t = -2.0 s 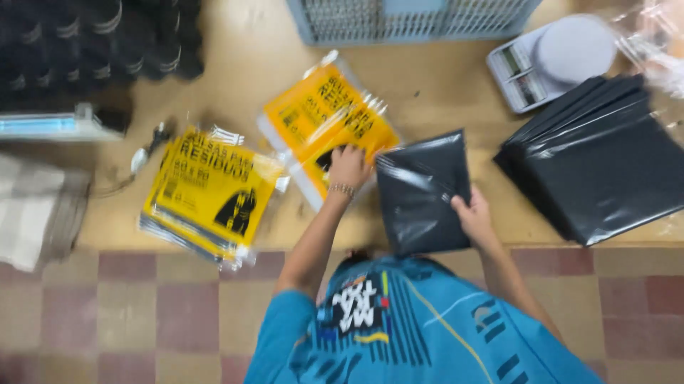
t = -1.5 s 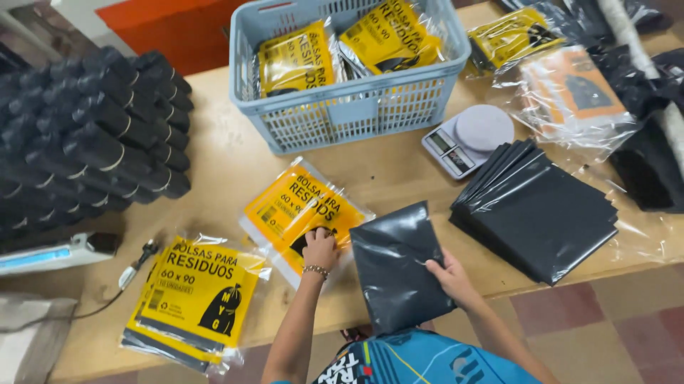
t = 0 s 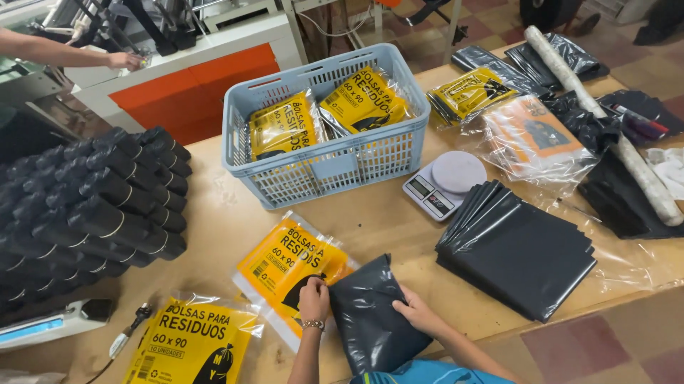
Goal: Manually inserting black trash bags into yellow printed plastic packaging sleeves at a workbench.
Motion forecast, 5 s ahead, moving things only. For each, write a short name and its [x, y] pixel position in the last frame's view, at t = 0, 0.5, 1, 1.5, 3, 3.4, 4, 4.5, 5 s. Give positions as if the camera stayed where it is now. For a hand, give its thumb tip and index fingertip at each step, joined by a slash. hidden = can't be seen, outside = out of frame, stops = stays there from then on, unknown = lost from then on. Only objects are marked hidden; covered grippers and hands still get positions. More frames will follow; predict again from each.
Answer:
folded black trash bag bundle: [377, 316] [379, 319] [374, 322] [359, 336] [360, 354] hidden hidden hidden hidden
yellow printed plastic sleeve: [293, 267] [294, 267] [296, 275] [298, 270] [337, 312] [307, 271] [152, 349] [183, 338] [183, 338]
folded black trash bag bundle: hidden hidden hidden hidden hidden hidden hidden [495, 249] [427, 277]
yellow printed plastic sleeve: hidden hidden hidden hidden hidden hidden [317, 286] [317, 286] [299, 272]
stack of empty yellow sleeves: [291, 277] [291, 277] [291, 277] [291, 277] [291, 277] [291, 277] [291, 277] [291, 277] [308, 273]
left hand: [321, 285]/[323, 287] [329, 292]/[329, 291] [345, 290]/[334, 276] [339, 293]/[339, 292] [322, 383]/outside [312, 309]/[283, 295] outside/[111, 382] [297, 336]/[281, 316] [343, 301]/[324, 277]
right hand: [392, 300]/[384, 281] [394, 302]/[392, 292] [383, 308]/[385, 283] [360, 315]/[352, 290] [392, 340]/[395, 348] [309, 293]/[305, 301] [377, 311]/[372, 305] [463, 274]/[472, 257] [398, 304]/[397, 302]

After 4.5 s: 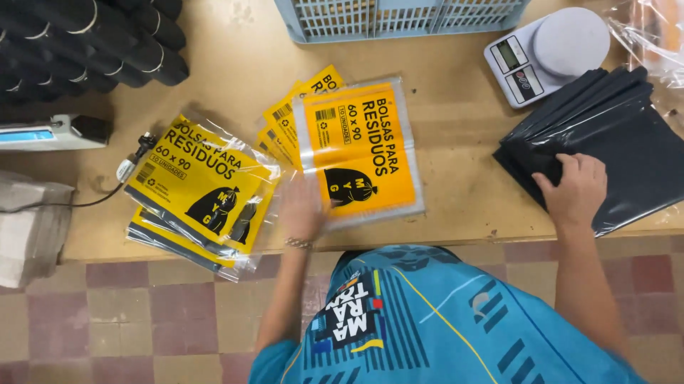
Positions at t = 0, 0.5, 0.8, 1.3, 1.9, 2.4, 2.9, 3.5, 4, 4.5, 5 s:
folded black trash bag bundle: [598, 155] [501, 170] [441, 201] [438, 203] [451, 196] [419, 184] [382, 201] [380, 223] hidden hidden hidden
yellow printed plastic sleeve: [358, 149] [339, 131] [336, 130] [340, 131] [312, 124] [312, 133] [317, 125] [352, 178] [344, 187] [180, 181] [181, 182]
folded black trash bag bundle: hidden hidden hidden hidden hidden hidden hidden hidden hidden [569, 152] [598, 150]
yellow printed plastic sleeve: hidden hidden hidden hidden hidden hidden hidden hidden [321, 138] [321, 138] [343, 131]
stack of empty yellow sleeves: [358, 154] [339, 134] [336, 134] [329, 125] [329, 125] [329, 125] [329, 125] [329, 125] [329, 125] [329, 125] [344, 135]
left hand: [329, 199]/[315, 177] [380, 172]/[365, 142] [364, 183]/[358, 175] [360, 165]/[358, 167] [363, 164]/[355, 157] [351, 153]/[350, 155] [354, 167]/[355, 161] [340, 248]/[336, 236] [312, 198]/[311, 179] [211, 208]/[205, 204] [364, 198]/[356, 183]
right hand: [537, 174]/[562, 158] [452, 191]/[453, 189] [443, 196]/[448, 170] [453, 198]/[465, 178] [473, 192]/[468, 179] [444, 181]/[445, 171] [383, 154]/[394, 145] [418, 202]/[428, 200] [368, 227]/[365, 231] [540, 177]/[551, 161] [550, 168]/[552, 163]

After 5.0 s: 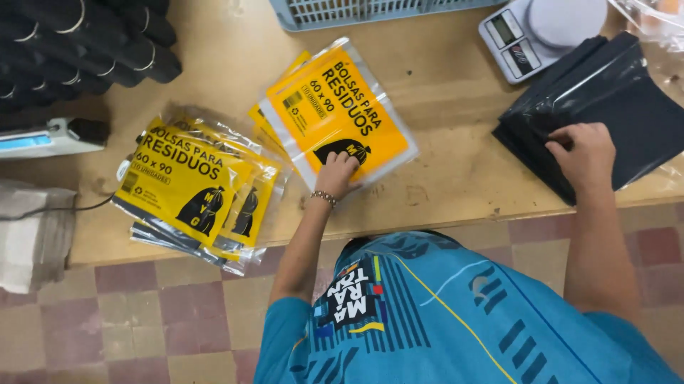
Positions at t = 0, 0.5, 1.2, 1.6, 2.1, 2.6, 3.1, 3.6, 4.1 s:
folded black trash bag bundle: [598, 119] [454, 178] [445, 188] [454, 183] [442, 175] [403, 183] [378, 169] [367, 164] [372, 169]
yellow printed plastic sleeve: [338, 115] [341, 114] [346, 106] [345, 115] [342, 103] [338, 101] [321, 106] stops
stack of empty yellow sleeves: [338, 117] [309, 105] stops
left hand: [364, 184]/[355, 169] [367, 164]/[362, 163] [321, 104]/[323, 104] [355, 163]/[356, 165] [371, 150]/[373, 152] [375, 151]/[372, 140] [325, 177]/[323, 176] [319, 175]/[313, 172] [324, 184]/[318, 177]
right hand: [550, 141]/[552, 136] [423, 209]/[422, 202] [461, 183]/[480, 168] [477, 177]/[473, 170] [469, 174]/[468, 168] [412, 176]/[409, 166] [394, 132]/[394, 119] [385, 102]/[387, 117] [383, 112]/[388, 115]

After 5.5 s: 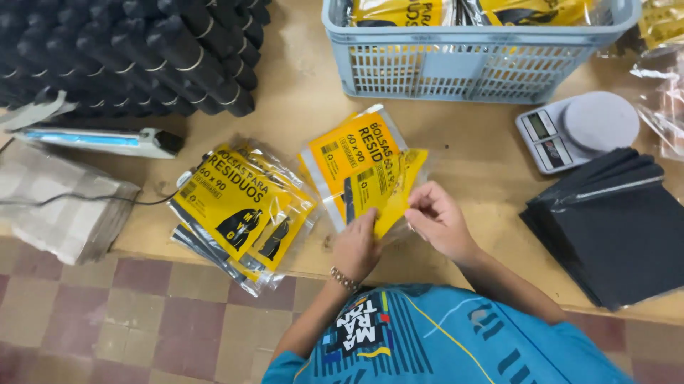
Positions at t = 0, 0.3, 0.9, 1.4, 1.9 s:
yellow printed plastic sleeve: [387, 190] [385, 197] [364, 206] [309, 213] [232, 191]
left hand: [373, 238]/[377, 211] [366, 223]/[356, 204] [320, 199]/[326, 191] [251, 214]/[250, 208] [194, 171]/[191, 165]
right hand: [405, 212]/[409, 202] [400, 253]/[393, 224] [362, 212]/[361, 186] [317, 226]/[324, 213] [246, 221]/[254, 216]

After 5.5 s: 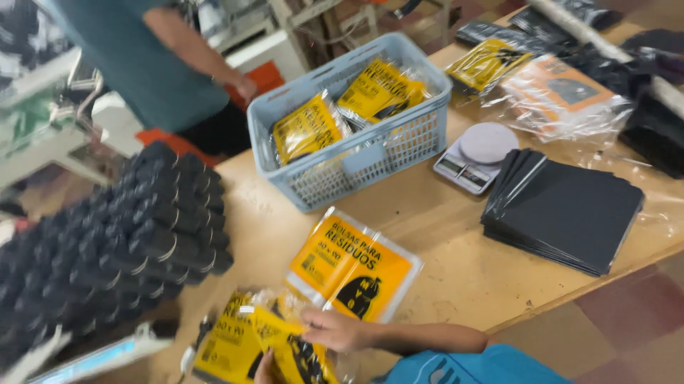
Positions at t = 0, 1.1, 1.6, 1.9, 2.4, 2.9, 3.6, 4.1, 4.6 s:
yellow printed plastic sleeve: [294, 347] [257, 335] [251, 351] [269, 354] [265, 353] [262, 357] [379, 229] [373, 65] hidden
right hand: [303, 334]/[308, 334] [279, 350]/[289, 335] [277, 352]/[283, 341] [296, 358]/[305, 344] [273, 368]/[292, 352] [307, 317]/[303, 298] [401, 202]/[383, 196] [403, 80]/[395, 88] [374, 249]/[376, 258]

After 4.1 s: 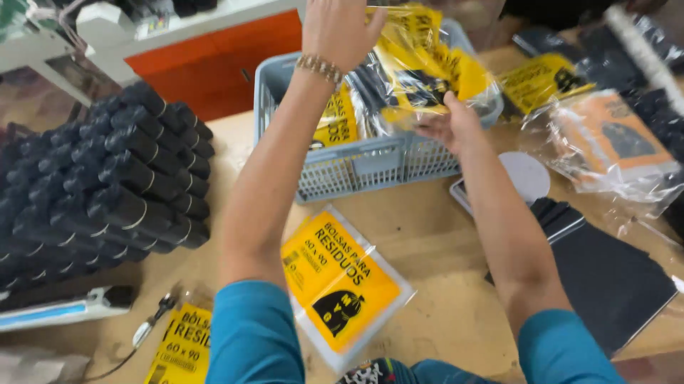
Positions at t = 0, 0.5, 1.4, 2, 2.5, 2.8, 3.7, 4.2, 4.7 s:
bunch of filled yellow packages: [190, 347] [190, 347] [196, 375] [192, 380] [211, 367] outside [328, 134] hidden hidden
folded black trash bag bundle: hidden hidden hidden hidden hidden hidden [574, 280] [562, 269] [444, 323]
right hand: [450, 95]/[437, 101] [366, 279]/[366, 291] [251, 378]/[243, 353] [241, 380]/[241, 358] outside/[257, 357] [275, 360]/[278, 337] [351, 247]/[354, 231] [546, 308]/[544, 287] [427, 363]/[417, 349]

